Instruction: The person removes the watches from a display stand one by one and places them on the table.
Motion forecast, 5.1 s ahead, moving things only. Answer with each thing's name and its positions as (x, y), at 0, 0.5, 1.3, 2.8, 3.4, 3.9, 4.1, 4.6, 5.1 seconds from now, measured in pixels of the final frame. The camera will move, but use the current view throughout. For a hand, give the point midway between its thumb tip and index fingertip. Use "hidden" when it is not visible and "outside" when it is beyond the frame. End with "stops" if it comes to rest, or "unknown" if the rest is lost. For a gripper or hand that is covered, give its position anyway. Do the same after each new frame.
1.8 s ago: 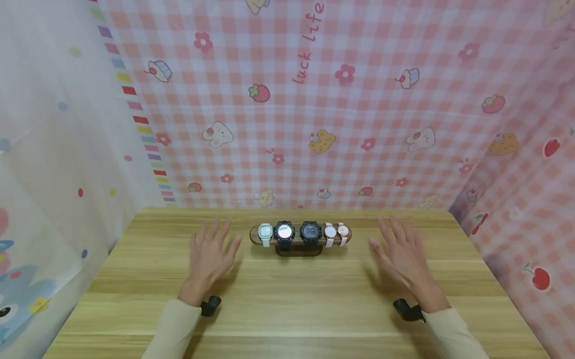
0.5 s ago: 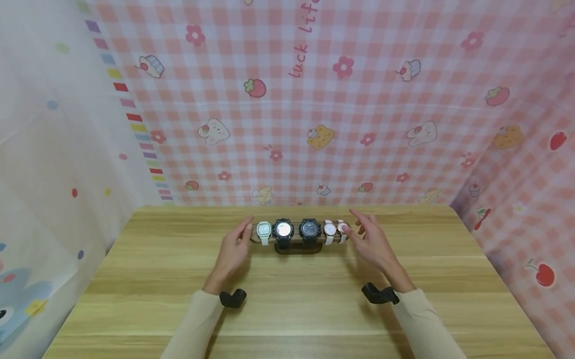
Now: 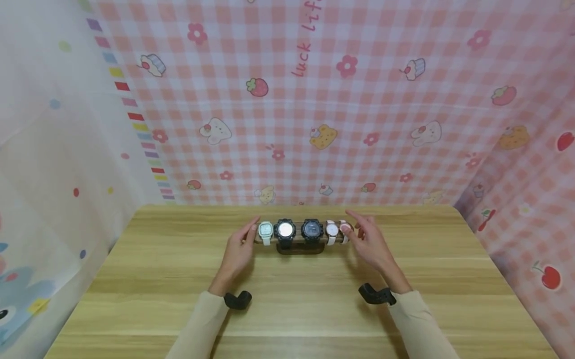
small rose-gold watch with pale strap: (346, 229) (344, 229) (349, 230) (362, 239) (362, 258) (353, 275) (350, 277) (346, 283) (346, 284)
right hand: (340, 217) (336, 219) (339, 222) (351, 233) (350, 254) (341, 269) (339, 272) (335, 277) (333, 279)

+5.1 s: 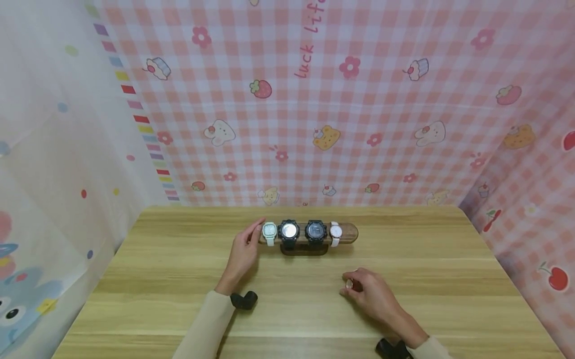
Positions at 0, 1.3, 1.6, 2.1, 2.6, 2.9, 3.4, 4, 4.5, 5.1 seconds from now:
round white-faced watch with white strap: (336, 232) (336, 232) (336, 232) (336, 232) (336, 231) (335, 231) (336, 231) (338, 231) (343, 231) (351, 231)
right hand: (337, 280) (348, 238) (339, 233) (330, 226) (329, 226) (328, 227) (328, 227) (330, 227) (334, 226) (342, 226)

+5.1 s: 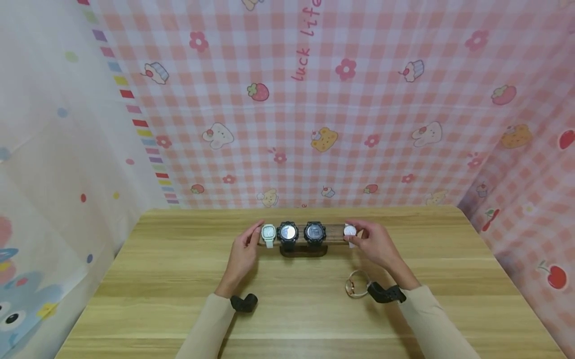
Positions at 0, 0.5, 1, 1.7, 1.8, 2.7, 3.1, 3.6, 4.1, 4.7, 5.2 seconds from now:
round white-faced watch with white strap: (349, 232) (358, 233) (366, 236) (353, 247) (349, 250) (324, 269) (323, 275) (320, 282) (318, 285) stops
right hand: (340, 227) (349, 228) (357, 231) (344, 244) (340, 247) (317, 267) (315, 271) (312, 276) (311, 281) stops

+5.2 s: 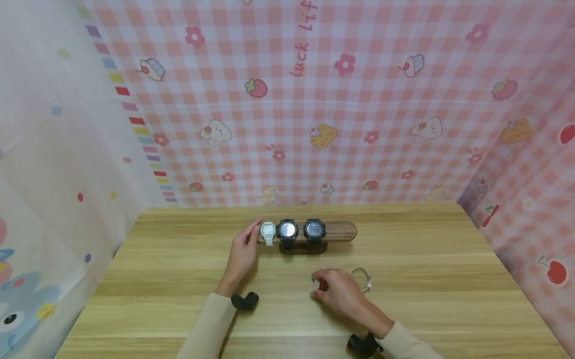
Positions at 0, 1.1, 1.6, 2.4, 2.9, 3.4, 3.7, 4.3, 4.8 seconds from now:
black sports watch with dark face: (314, 230) (314, 230) (314, 230) (314, 230) (315, 229) (318, 229) (322, 229) (329, 229) (336, 228)
right hand: (309, 281) (316, 235) (315, 224) (309, 227) (310, 227) (312, 227) (316, 227) (323, 227) (330, 226)

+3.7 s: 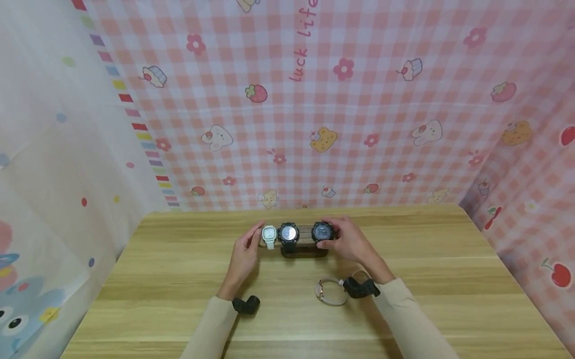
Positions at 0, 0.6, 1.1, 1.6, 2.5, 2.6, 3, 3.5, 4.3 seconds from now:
black sports watch with dark face: (323, 232) (330, 232) (337, 231) (346, 232) (355, 232) (356, 232) (361, 233) stops
right hand: (316, 230) (323, 230) (331, 229) (338, 229) (347, 229) (348, 229) (352, 230) stops

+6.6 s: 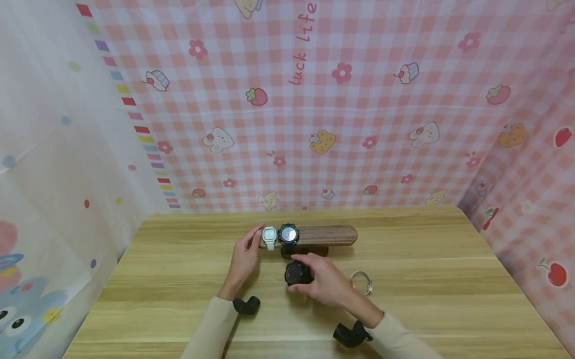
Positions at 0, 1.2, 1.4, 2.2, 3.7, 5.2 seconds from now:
black sports watch with dark face: (296, 273) (292, 285) (291, 287) (290, 290) (295, 289) (295, 289)
right hand: (289, 267) (285, 278) (284, 280) (282, 284) (336, 222) (329, 223)

